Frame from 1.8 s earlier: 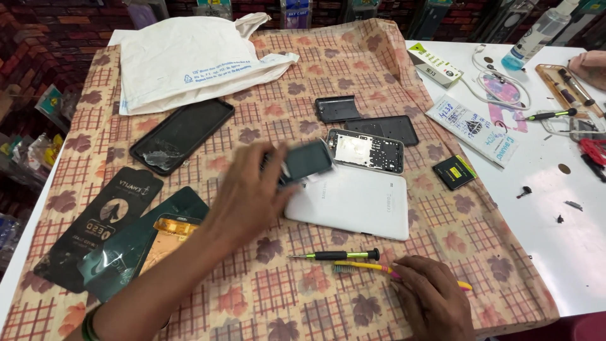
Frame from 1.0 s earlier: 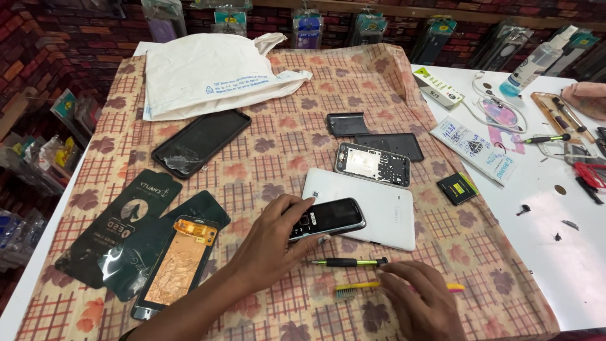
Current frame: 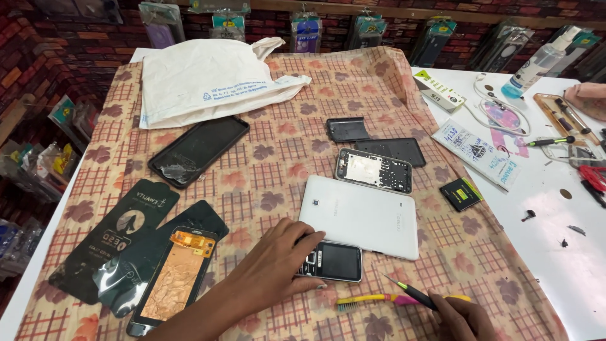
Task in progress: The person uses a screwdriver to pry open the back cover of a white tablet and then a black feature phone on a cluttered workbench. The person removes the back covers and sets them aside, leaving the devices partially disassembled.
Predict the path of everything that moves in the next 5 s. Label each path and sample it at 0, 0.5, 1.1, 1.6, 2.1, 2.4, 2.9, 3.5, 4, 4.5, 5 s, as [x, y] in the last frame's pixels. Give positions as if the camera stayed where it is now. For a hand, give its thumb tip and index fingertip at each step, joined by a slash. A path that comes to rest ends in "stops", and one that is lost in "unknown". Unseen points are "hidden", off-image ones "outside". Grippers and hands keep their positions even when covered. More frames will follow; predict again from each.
black feature phone: [323, 260] [326, 263] [325, 269] [323, 274] [323, 266] [321, 267] [321, 268] [328, 272] [333, 279] [332, 257] [333, 255]
green and black screwdriver: [424, 299] [422, 293] [418, 293] [417, 291] [425, 305] [410, 293] [424, 308] [395, 284] [388, 286] [402, 289] [371, 297]
left hand: [320, 290]/[320, 236] [312, 283]/[325, 243] [313, 285]/[325, 258] [310, 298]/[332, 256] [317, 302]/[326, 248] [288, 302]/[301, 251] [283, 300]/[289, 255] [280, 298]/[287, 251] [312, 292]/[304, 273] [315, 267]/[314, 257] [324, 284]/[320, 240]
right hand: [434, 313]/[436, 296] [434, 304]/[435, 286] [422, 307]/[439, 299] [424, 306]/[438, 298] [425, 299]/[430, 289] [407, 288]/[411, 284] [408, 300]/[413, 294] [390, 293]/[378, 264] [380, 286]/[368, 265] [383, 304]/[387, 272] [353, 311]/[357, 284]

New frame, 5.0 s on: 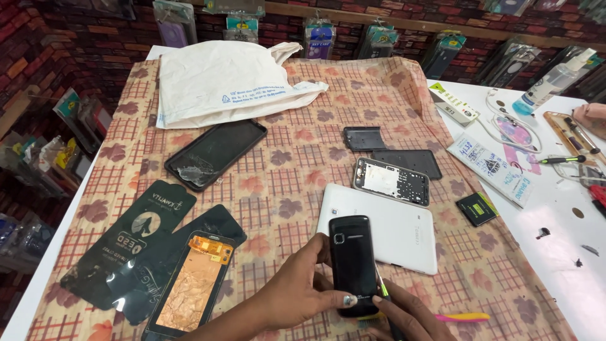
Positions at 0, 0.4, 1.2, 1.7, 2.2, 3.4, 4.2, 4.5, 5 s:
black feature phone: [353, 266] [351, 270] [344, 264] [345, 269] [349, 265] [350, 290] [360, 280] [360, 278] [353, 274]
green and black screwdriver: [389, 310] [389, 310] [412, 319] [409, 321] [403, 307] [394, 306] [441, 317] [429, 319] [431, 315]
left hand: [349, 298]/[342, 251] [345, 280]/[342, 246] [338, 274]/[333, 236] [339, 281]/[337, 238] [343, 280]/[340, 251] [343, 336]/[357, 268] [334, 289]/[356, 263] [338, 291]/[357, 256] [342, 304]/[348, 250]
right hand: [370, 324]/[375, 296] [373, 307]/[375, 294] [402, 309]/[416, 302] [398, 317]/[403, 302] [389, 308]/[393, 291] [379, 305]/[384, 286] [423, 306]/[431, 297] [412, 307]/[417, 300] [412, 300]/[419, 296]

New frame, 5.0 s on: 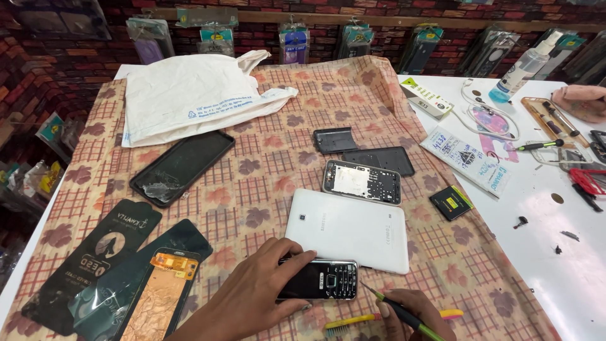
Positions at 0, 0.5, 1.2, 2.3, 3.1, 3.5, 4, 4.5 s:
green and black screwdriver: [405, 314] [402, 316] [400, 316] [401, 316] [408, 315] [416, 318] [382, 336] [399, 323]
left hand: [305, 311]/[312, 256] [304, 310]/[313, 256] [302, 308]/[314, 257] [302, 307]/[313, 258] [302, 305]/[315, 260] [302, 304]/[317, 262] [305, 301]/[323, 265] [307, 307]/[321, 257]
right hand: [386, 301]/[393, 296] [379, 300]/[388, 294] [378, 302]/[386, 296] [383, 306]/[388, 296] [385, 304]/[388, 296] [387, 308]/[388, 300] [363, 325]/[375, 317] [385, 308]/[389, 303]

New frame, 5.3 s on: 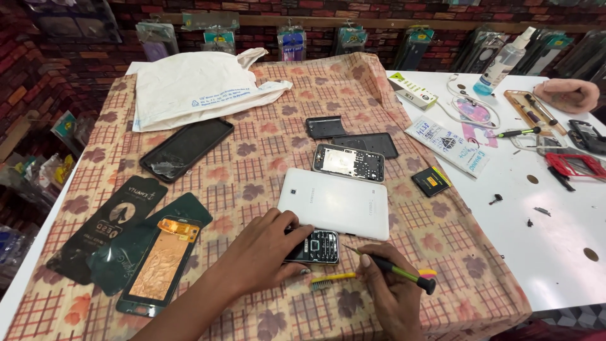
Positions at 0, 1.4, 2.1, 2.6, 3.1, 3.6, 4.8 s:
black feature phone: [308, 245] [305, 253] [307, 257] [308, 256] [303, 257] [302, 257] [305, 253]
green and black screwdriver: [386, 265] [359, 269] [348, 254] [353, 264] [349, 279] [348, 276] [372, 237]
left hand: [299, 272]/[307, 230] [302, 272]/[308, 245] [298, 277]/[309, 242] [299, 273]/[308, 244] [294, 267]/[311, 248] [293, 267]/[314, 245] [295, 272]/[314, 241]
right hand: [366, 258]/[361, 249] [338, 262]/[337, 252] [331, 251]/[330, 252] [342, 264]/[334, 259] [332, 279]/[329, 272] [336, 273]/[329, 268] [347, 254]/[348, 240]

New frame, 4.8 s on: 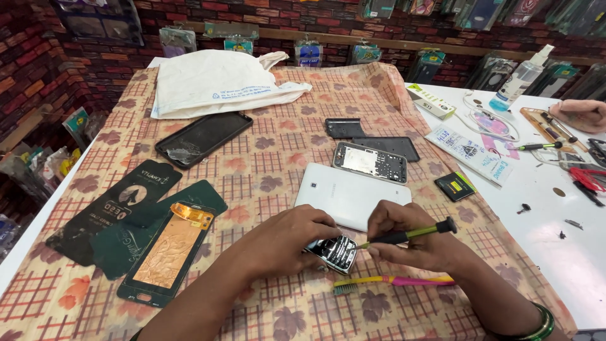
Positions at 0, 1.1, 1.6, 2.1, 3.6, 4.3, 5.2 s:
green and black screwdriver: [402, 236] [390, 234] [386, 239] [389, 236] [386, 243] [384, 253] [380, 248]
left hand: [317, 270]/[337, 238] [317, 270]/[336, 236] [316, 271]/[337, 237] [319, 270]/[336, 237] [325, 246]/[332, 238] [320, 247]/[328, 237] [325, 259]/[327, 230]
right hand: [374, 252]/[375, 238] [369, 260]/[372, 246] [365, 262]/[368, 251] [367, 258]/[373, 248] [359, 250]/[356, 242] [359, 258]/[358, 249] [362, 253]/[356, 242]

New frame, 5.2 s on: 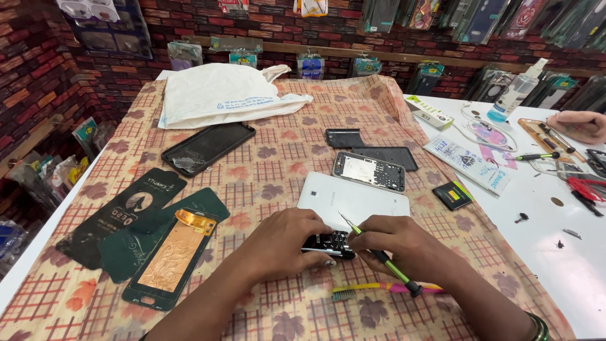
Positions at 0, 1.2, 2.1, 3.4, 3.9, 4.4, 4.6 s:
black feature phone: [326, 242] [325, 235] [330, 227] stops
green and black screwdriver: [379, 253] [379, 251] [381, 245] [403, 220] [398, 227] [398, 229] [398, 234]
left hand: [324, 264]/[327, 235] [325, 243]/[328, 227] [332, 240]/[336, 213] [332, 250]/[338, 205] [332, 249]/[345, 210] [326, 249]/[333, 216] [326, 245]/[332, 215]
right hand: [361, 258]/[355, 248] [360, 245]/[361, 241] [355, 242]/[363, 232] [372, 211]/[360, 207] [364, 244]/[358, 212] [366, 238]/[361, 221] [363, 240]/[364, 221]

